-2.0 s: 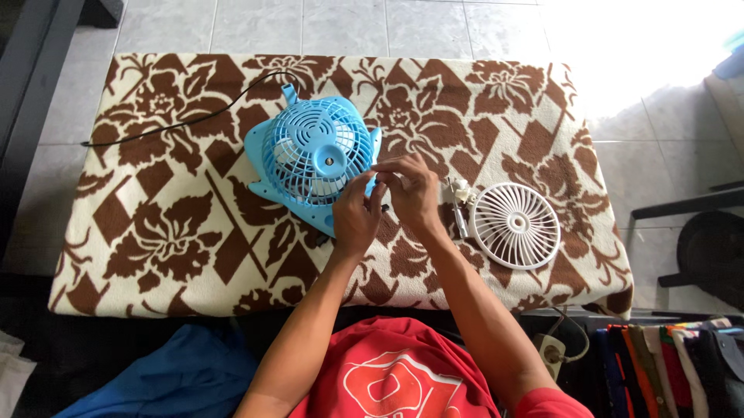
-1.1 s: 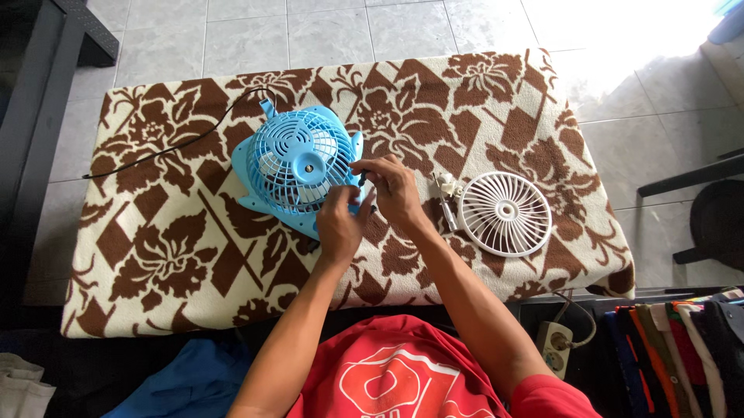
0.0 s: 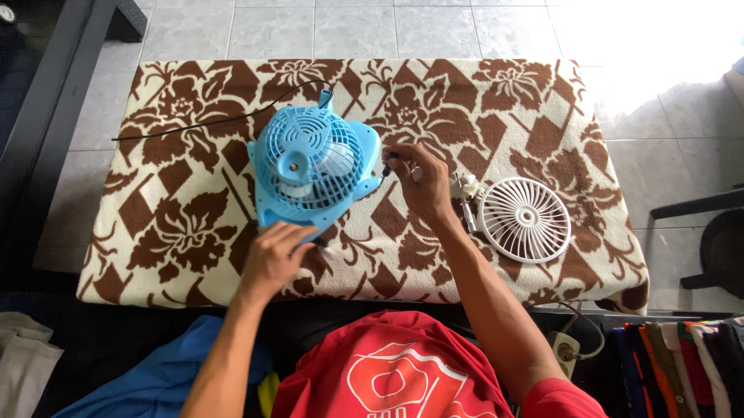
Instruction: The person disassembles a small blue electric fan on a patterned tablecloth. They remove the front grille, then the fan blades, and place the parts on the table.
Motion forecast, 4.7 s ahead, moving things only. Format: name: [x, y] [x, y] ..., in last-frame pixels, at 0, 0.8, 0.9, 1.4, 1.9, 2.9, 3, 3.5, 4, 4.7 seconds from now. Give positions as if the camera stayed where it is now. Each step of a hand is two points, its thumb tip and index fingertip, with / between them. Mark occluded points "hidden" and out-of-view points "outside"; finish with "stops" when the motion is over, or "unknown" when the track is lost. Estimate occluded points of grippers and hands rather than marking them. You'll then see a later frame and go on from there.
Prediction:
small black screwdriver: [386, 168] [368, 179] [369, 178] [368, 175] [369, 180] [369, 179] [369, 181] [364, 178] stops
left hand: [316, 243]/[316, 228] [368, 193]/[360, 177] [370, 190]/[361, 176] [367, 179]/[365, 183] [373, 180]/[369, 184] [371, 181]/[364, 189] [370, 185]/[366, 183] [368, 178]/[366, 188] [372, 179]/[364, 185] [366, 176]/[364, 189]
right hand: [392, 159]/[389, 152] [364, 174]/[363, 165] [362, 177]/[364, 167] [355, 174]/[367, 165] [381, 169]/[366, 170] [370, 177]/[366, 174] [376, 176]/[365, 175] [366, 181]/[356, 173] [369, 176]/[370, 172] [361, 180]/[370, 165]

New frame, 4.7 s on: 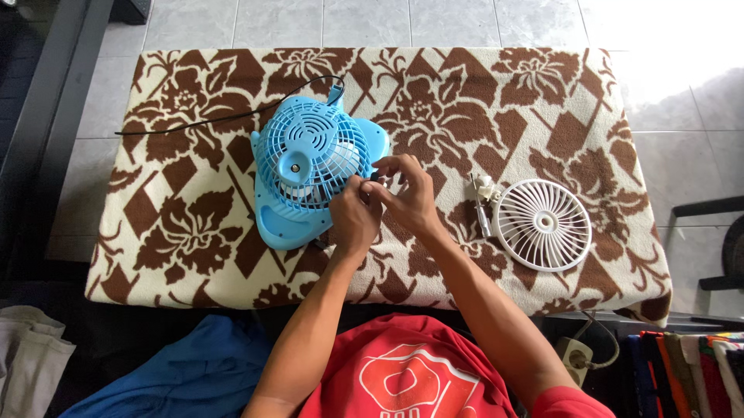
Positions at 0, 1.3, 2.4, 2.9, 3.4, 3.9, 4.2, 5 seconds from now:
left hand: [373, 179]/[370, 192] [373, 179]/[366, 191] [373, 179]/[367, 189] [371, 180]/[368, 182] [369, 183]/[364, 176] [371, 178]/[367, 188] stops
right hand: [367, 184]/[378, 168] [367, 177]/[373, 170] [367, 178]/[369, 171] [371, 177]/[360, 168] [367, 172]/[365, 170] [360, 179]/[367, 163] [378, 172]/[369, 164] [376, 171]/[367, 165]

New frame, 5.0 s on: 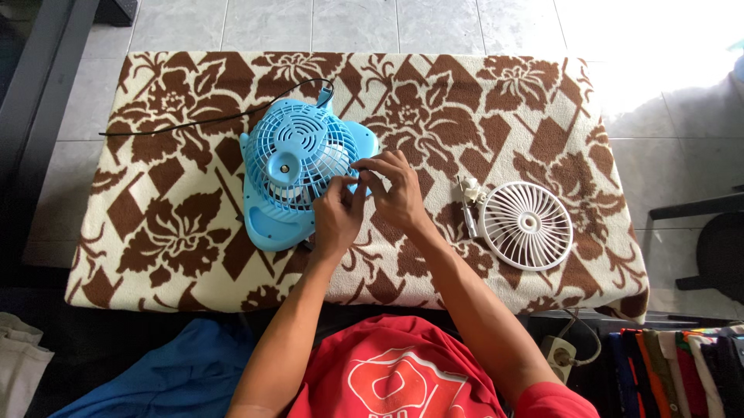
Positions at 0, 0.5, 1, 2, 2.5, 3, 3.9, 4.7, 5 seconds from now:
small blue electric fan: [302, 165] [302, 165] [302, 165] [302, 165] [302, 165] [305, 167] [316, 168] stops
small black screwdriver: [359, 176] [357, 175] [353, 179] [356, 179] [366, 175] [388, 168] [404, 168] [395, 187] [390, 198]
left hand: [362, 184]/[358, 188] [360, 181]/[356, 193] [360, 181]/[358, 192] [362, 181]/[359, 190] [355, 189]/[348, 191] [361, 171]/[282, 115] [337, 199]/[321, 116] [388, 201]/[378, 188] [390, 201]/[381, 189]
right hand: [366, 173]/[357, 168] [355, 178]/[360, 166] [360, 173]/[351, 169] [359, 178]/[353, 171] [376, 166]/[362, 161] [398, 152]/[394, 148] [416, 151]/[413, 148] [398, 180]/[400, 175] [390, 194]/[389, 186]

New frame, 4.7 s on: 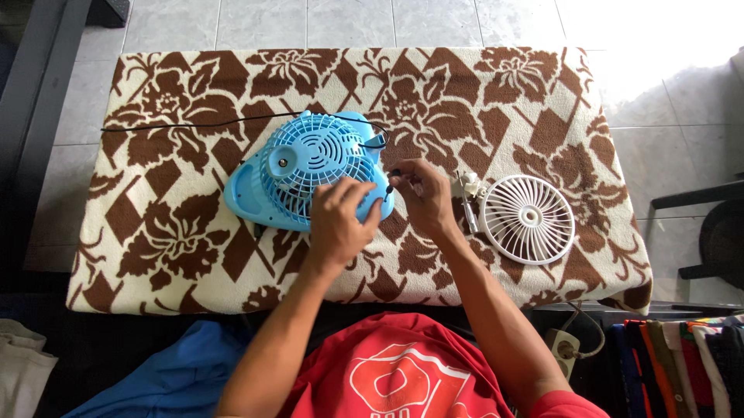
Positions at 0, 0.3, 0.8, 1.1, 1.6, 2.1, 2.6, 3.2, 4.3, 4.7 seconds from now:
left hand: [383, 200]/[373, 187] [385, 199]/[377, 187] [388, 194]/[396, 196] [385, 196]/[388, 194] [390, 196]/[389, 183] [388, 193]/[392, 185] [381, 196]/[386, 190] [388, 193]/[391, 187] [390, 202]/[391, 189] [392, 193]/[385, 190]
right hand: [393, 178]/[395, 173] [386, 192]/[384, 184] [383, 188]/[392, 178] [379, 187]/[386, 184] [400, 182]/[386, 186] [392, 188]/[381, 185] [382, 189]/[394, 181] [397, 182]/[387, 183] [394, 180]/[385, 187] [396, 186]/[384, 190]

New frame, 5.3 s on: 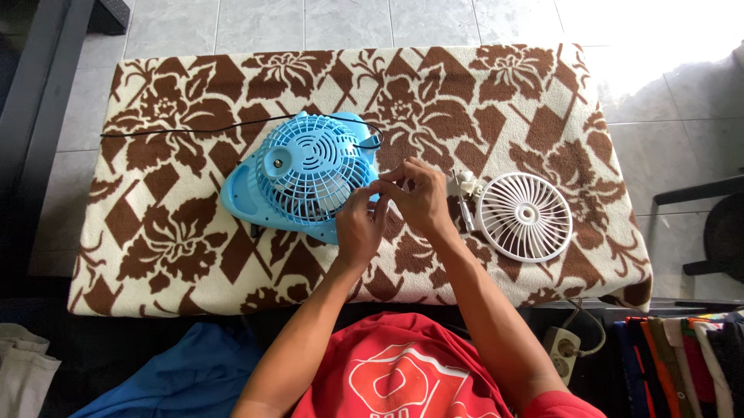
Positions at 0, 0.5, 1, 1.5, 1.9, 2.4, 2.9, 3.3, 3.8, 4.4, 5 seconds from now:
left hand: [386, 195]/[377, 191] [384, 193]/[385, 187] [387, 194]/[379, 193] [384, 198]/[382, 184] [388, 192]/[383, 201] [388, 195]/[388, 178] [389, 189]/[378, 201] [387, 193]/[383, 181] [388, 192]/[384, 194] [386, 197]/[383, 192] [389, 196]/[378, 195]

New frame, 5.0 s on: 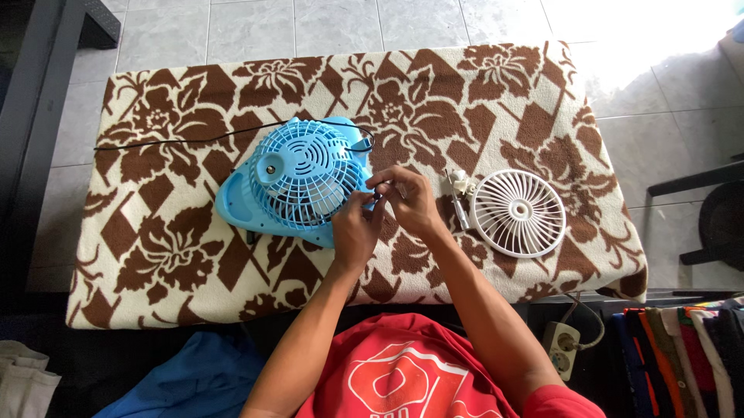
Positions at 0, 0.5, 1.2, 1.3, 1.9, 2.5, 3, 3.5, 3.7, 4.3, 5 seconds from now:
small black screwdriver: [378, 196] [379, 193] [382, 192] [382, 192] [377, 193] [378, 193] [374, 193] [379, 196] [380, 195] [381, 183] [392, 188]
left hand: [383, 200]/[372, 200] [378, 201]/[372, 199] [377, 209]/[370, 198] [378, 204]/[371, 194] [373, 205]/[370, 202] [375, 202]/[372, 201] [373, 201]/[370, 196] [378, 203]/[372, 199] [377, 204]/[372, 196] [371, 210]/[366, 197] [331, 226]/[256, 151]
right hand: [383, 188]/[373, 187] [374, 188]/[380, 180] [374, 194]/[373, 185] [374, 191]/[373, 185] [370, 197]/[370, 186] [369, 197]/[372, 185] [372, 196]/[365, 187] [385, 182]/[375, 183] [385, 186]/[373, 187] [387, 173]/[382, 166] [392, 193]/[393, 184]

